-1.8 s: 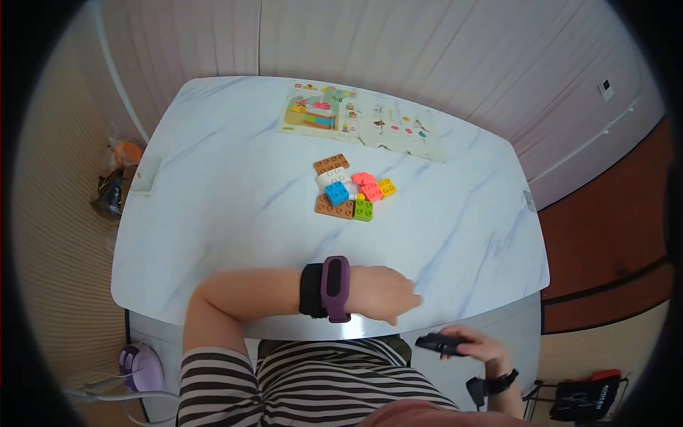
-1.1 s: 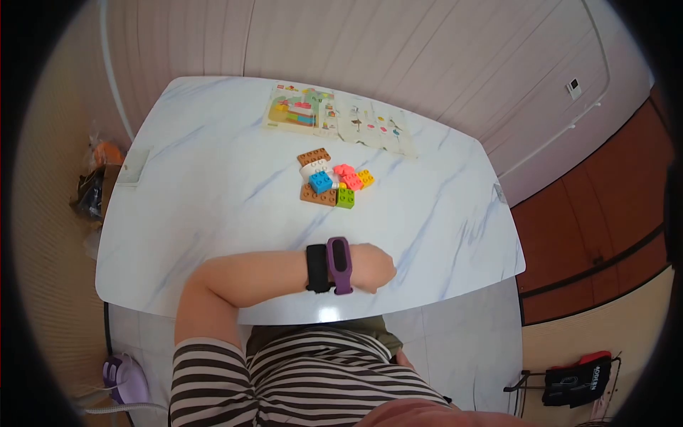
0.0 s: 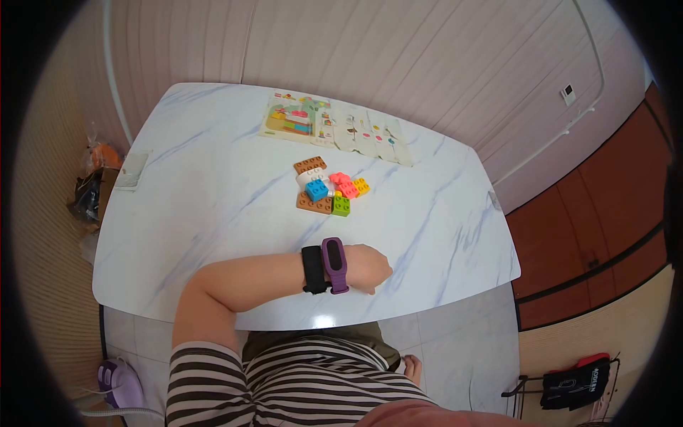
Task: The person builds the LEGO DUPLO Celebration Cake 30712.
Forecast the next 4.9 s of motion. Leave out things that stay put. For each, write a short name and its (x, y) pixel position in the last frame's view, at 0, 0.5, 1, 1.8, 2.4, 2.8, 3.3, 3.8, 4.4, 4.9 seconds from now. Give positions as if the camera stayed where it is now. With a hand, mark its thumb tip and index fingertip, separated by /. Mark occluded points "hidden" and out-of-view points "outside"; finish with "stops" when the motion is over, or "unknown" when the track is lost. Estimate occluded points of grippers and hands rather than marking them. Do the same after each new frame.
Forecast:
left hand: (370, 292)/(371, 275) (371, 293)/(374, 274) (326, 125)/(327, 106) (302, 100)/(294, 78) unknown
right hand: (389, 373)/(397, 359) (397, 361)/(397, 349) (372, 147)/(378, 124) (360, 111)/(370, 94) (359, 110)/(370, 90) (363, 115)/(373, 93) stops

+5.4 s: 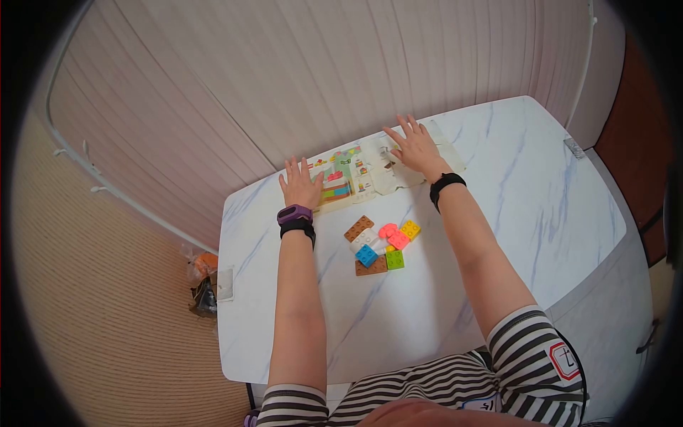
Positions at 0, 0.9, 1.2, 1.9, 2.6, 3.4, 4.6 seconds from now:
blue Duplo brick: (366, 255) (366, 255) (366, 255) (366, 255) (366, 255) (372, 262) (349, 263)
right hand: (393, 151)/(386, 127) (395, 151)/(386, 129) (395, 152)/(387, 130) (407, 157)/(400, 135) (439, 222)/(434, 181) (393, 278)/(379, 270) (378, 281)/(368, 275)

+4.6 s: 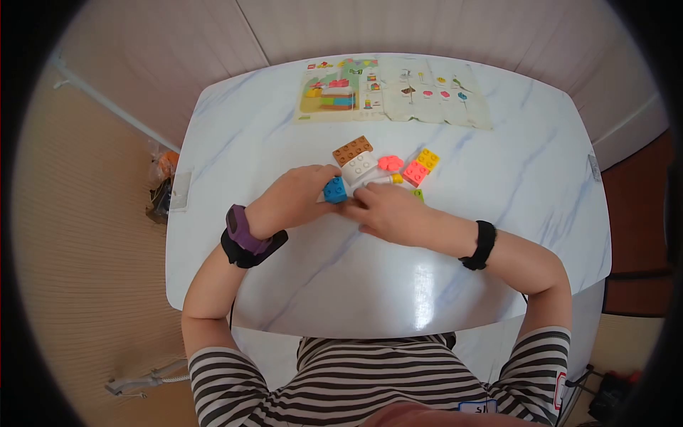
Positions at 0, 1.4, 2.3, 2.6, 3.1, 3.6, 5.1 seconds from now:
blue Duplo brick: (335, 191) (405, 229) (383, 215) (382, 214) (378, 211) (373, 214) (379, 218)
left hand: (332, 205)/(338, 176) (356, 230)/(359, 207) (368, 234)/(367, 211) stops
right hand: (365, 223)/(356, 213) (415, 240)/(412, 224) (396, 229)/(396, 213) (395, 224)/(395, 211) (398, 215)/(390, 209) (397, 219)/(391, 213) (435, 176)/(436, 169)

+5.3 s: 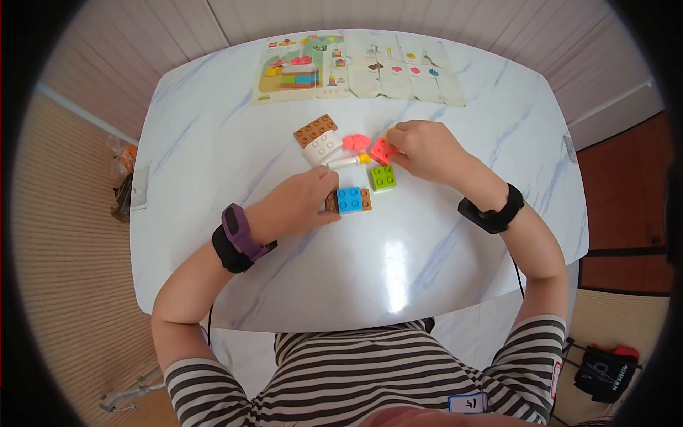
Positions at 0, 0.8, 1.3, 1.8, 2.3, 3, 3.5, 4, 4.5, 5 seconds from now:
brown 2x4 Duplo plate: (347, 200) (345, 199) (344, 202) (327, 205) stops
coral pink square Duplo brick: (382, 152) (380, 151) (381, 146) (352, 192) (350, 194) stops
left hand: (333, 217)/(329, 194) (333, 219)/(328, 194) (331, 215)/(332, 186) (341, 210)/(340, 182) (338, 212)/(336, 188) (339, 201)/(340, 184) stops
right hand: (394, 157)/(397, 147) (382, 159)/(392, 148) (389, 156)/(392, 142) (366, 197)/(365, 186) (364, 201)/(365, 189) (366, 202)/(369, 192) unknown

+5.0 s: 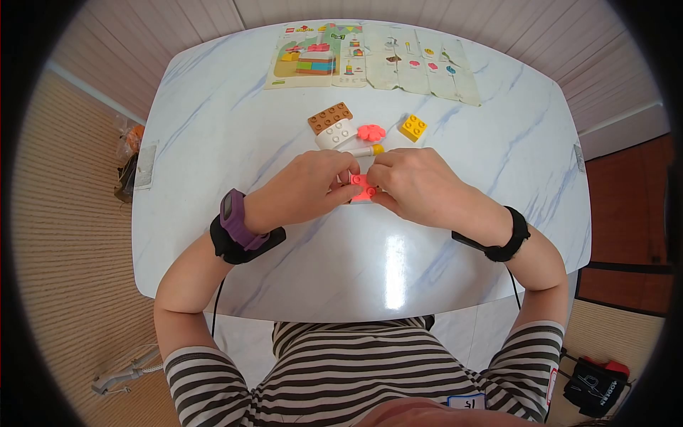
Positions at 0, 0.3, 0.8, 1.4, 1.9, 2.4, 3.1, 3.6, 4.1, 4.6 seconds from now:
brown 2x4 Duplo plate: (345, 191) (345, 191) (345, 191) (345, 191) (345, 191) (384, 198) stops
lime green Duplo brick: (396, 172) (396, 172) (396, 172) (396, 172) (396, 172) (398, 176) (400, 173) (401, 171) (386, 167) (371, 178)
left hand: (356, 189)/(351, 177) (356, 189)/(351, 177) (357, 188)/(352, 178) (355, 189)/(350, 179) (357, 188)/(355, 169) (362, 203)/(367, 175) (366, 199)/(366, 173) (357, 186)/(356, 170) (375, 177)/(370, 153) (361, 183)/(357, 165)
right hand: (377, 194)/(386, 187) (377, 194)/(387, 187) (377, 194)/(388, 187) (377, 196)/(385, 187) (421, 169)/(417, 157) (414, 183)/(395, 171) (413, 189)/(403, 163) (416, 182)/(411, 162) (401, 180)/(398, 155) (384, 195)/(381, 164)

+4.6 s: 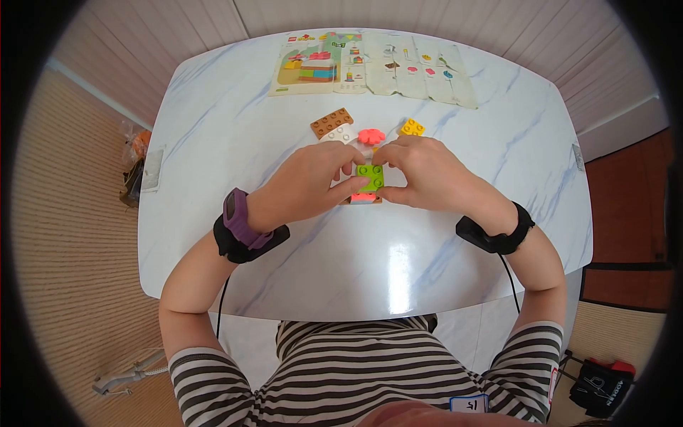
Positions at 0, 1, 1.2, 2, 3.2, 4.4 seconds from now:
right hand: (384, 194)/(380, 165) (382, 199)/(379, 170) (382, 199)/(379, 172) (383, 201)/(378, 173) (382, 192)/(380, 175) (423, 146)/(414, 124)

